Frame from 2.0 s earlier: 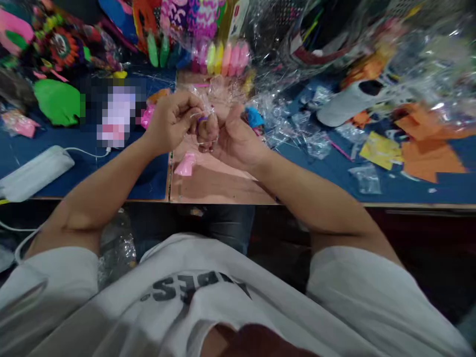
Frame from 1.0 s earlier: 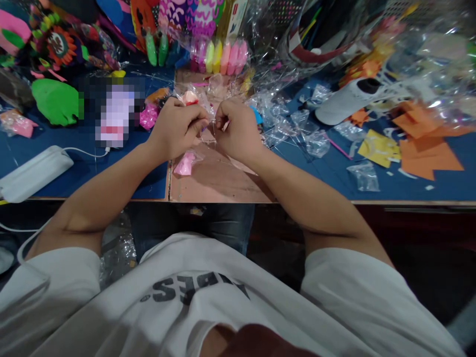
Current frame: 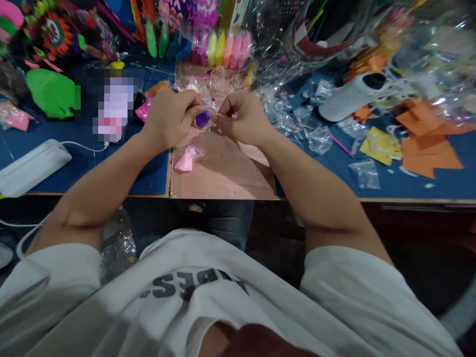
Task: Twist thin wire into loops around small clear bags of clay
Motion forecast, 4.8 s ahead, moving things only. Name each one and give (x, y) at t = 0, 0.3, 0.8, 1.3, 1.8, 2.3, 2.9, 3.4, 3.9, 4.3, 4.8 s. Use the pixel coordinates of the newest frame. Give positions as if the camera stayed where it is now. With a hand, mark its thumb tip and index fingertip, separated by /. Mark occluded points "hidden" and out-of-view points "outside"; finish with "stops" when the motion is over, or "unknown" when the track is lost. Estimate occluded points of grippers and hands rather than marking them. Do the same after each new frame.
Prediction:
thin silver wire: (209, 117) (205, 114) (211, 118) (213, 120) (212, 120) (215, 116) (207, 123) (209, 111) (210, 108) (211, 107) (210, 113)
left hand: (199, 110)/(196, 118) (207, 93)/(195, 108) (215, 85)/(197, 106) (216, 89)/(199, 107) (215, 103)/(207, 118) (215, 99)/(203, 111) (214, 100)/(203, 115) (207, 88)/(197, 108) (209, 90)/(197, 108) (208, 91)/(199, 111) (211, 97)/(199, 114)
right hand: (203, 118)/(222, 121) (205, 111)/(223, 116) (218, 88)/(217, 116) (226, 85)/(226, 121) (206, 105)/(235, 118) (233, 95)/(220, 117) (220, 119)/(219, 134) (210, 105)/(222, 108) (214, 105)/(230, 101) (209, 110)/(211, 119) (210, 118)/(216, 123)

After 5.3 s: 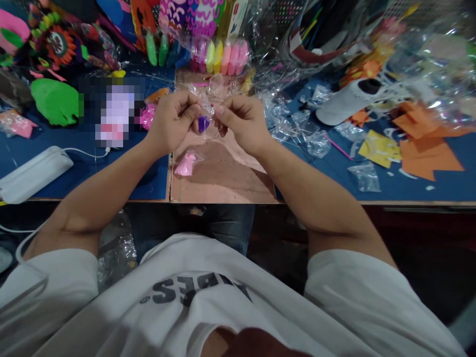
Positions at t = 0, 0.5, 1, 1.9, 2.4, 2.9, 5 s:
thin silver wire: (209, 113) (211, 120) (215, 122) (208, 122) (210, 116) (210, 121) (206, 124)
left hand: (207, 103)/(199, 118) (213, 117)/(202, 126) (211, 116)/(203, 125) (201, 107)/(200, 114) (207, 105)/(201, 118) (204, 105)/(200, 116) (205, 115)/(204, 118)
right hand: (213, 105)/(218, 122) (205, 120)/(228, 123) (209, 101)/(214, 135) (211, 115)/(216, 117) (218, 110)/(213, 117) (219, 103)/(217, 121) (199, 133)/(210, 135)

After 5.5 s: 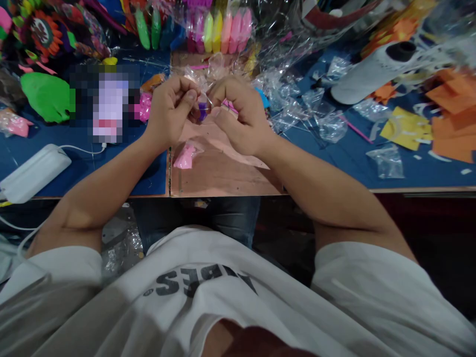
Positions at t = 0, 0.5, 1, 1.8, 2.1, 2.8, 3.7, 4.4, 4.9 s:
thin silver wire: (206, 102) (207, 93) (212, 94) (207, 110) (206, 109) (206, 102) (203, 103) (221, 136) (229, 141)
left hand: (203, 91)/(196, 98) (194, 78)/(190, 89) (200, 94)/(207, 80) (203, 91)/(195, 108) (212, 105)/(193, 116) (207, 83)/(194, 109) (201, 77)/(190, 99) (207, 132)/(213, 116) (216, 137)/(222, 134)
right hand: (209, 113)/(214, 115) (211, 91)/(218, 92) (204, 116)/(218, 83) (208, 102)/(219, 101) (203, 107)/(214, 114) (204, 103)/(218, 108) (202, 112)/(207, 116) (244, 64)/(243, 74) (222, 74)/(229, 92)

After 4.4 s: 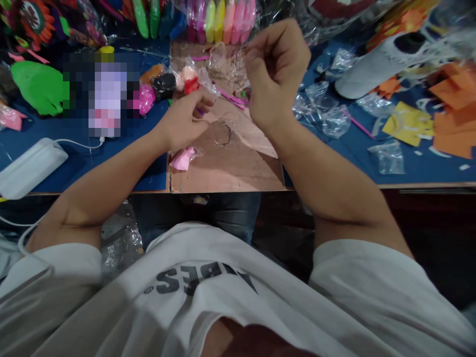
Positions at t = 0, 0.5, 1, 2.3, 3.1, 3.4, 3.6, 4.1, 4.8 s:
thin silver wire: (222, 131) (230, 136) (220, 102) (228, 93) (235, 85) (232, 86) (232, 92) (225, 91) (209, 78)
left hand: (208, 126)/(214, 110) (217, 131)/(222, 129) (208, 95)/(206, 104) (203, 91)/(200, 63) (218, 85)/(217, 67) (217, 86)/(214, 78) (219, 83)/(216, 80) (213, 78)/(211, 76) (195, 62)/(191, 76)
right hand: (247, 54)/(247, 65) (224, 64)/(230, 84) (217, 100)/(207, 81) (227, 73)/(235, 81) (221, 70)/(232, 91) (218, 66)/(239, 91) (215, 70)/(224, 105) (210, 81)/(225, 101) (215, 74)/(215, 102)

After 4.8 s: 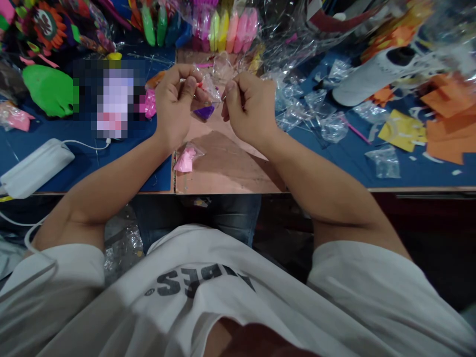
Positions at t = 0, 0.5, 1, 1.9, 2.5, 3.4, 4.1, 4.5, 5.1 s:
thin silver wire: (216, 83) (221, 74) (208, 94) (207, 111) (208, 115) (218, 120) (216, 117) (214, 105) (212, 106)
left hand: (204, 69)/(198, 81) (211, 76)/(196, 71) (216, 86)/(204, 102) (217, 103)/(198, 96) (206, 121)/(201, 99) (206, 133)/(205, 119) (211, 126)/(211, 116) (209, 116)/(209, 108) (209, 114)/(207, 108)
right hand: (221, 80)/(220, 106) (229, 75)/(225, 100) (217, 94)/(215, 109) (213, 134)/(207, 121) (212, 121)/(211, 124) (212, 132)/(230, 130) (210, 123)/(223, 132) (213, 99)/(216, 124) (212, 113)/(210, 112)

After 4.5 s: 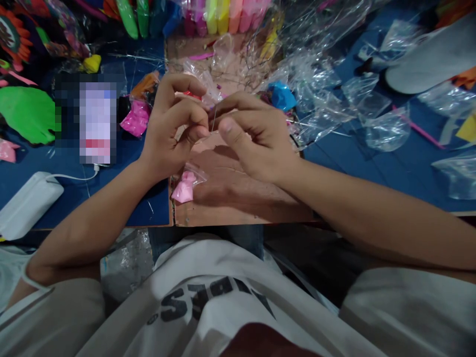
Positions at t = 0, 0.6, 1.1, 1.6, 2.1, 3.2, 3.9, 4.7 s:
thin silver wire: (213, 129) (211, 129) (206, 138) (206, 145) (210, 136) (213, 132) (202, 131) (206, 127)
left hand: (206, 149)/(208, 129) (207, 142)/(205, 126) (196, 132)/(196, 123) (202, 143)/(202, 131) (203, 133)/(195, 111) (200, 148)/(188, 90) (205, 159)/(198, 122) (196, 145)/(180, 138)
right hand: (210, 129)/(218, 148) (211, 142)/(209, 137) (248, 115)/(212, 144) (204, 150)/(203, 155) (200, 152)/(208, 155) (210, 130)/(229, 113) (195, 145)/(205, 148) (202, 158)/(203, 136)

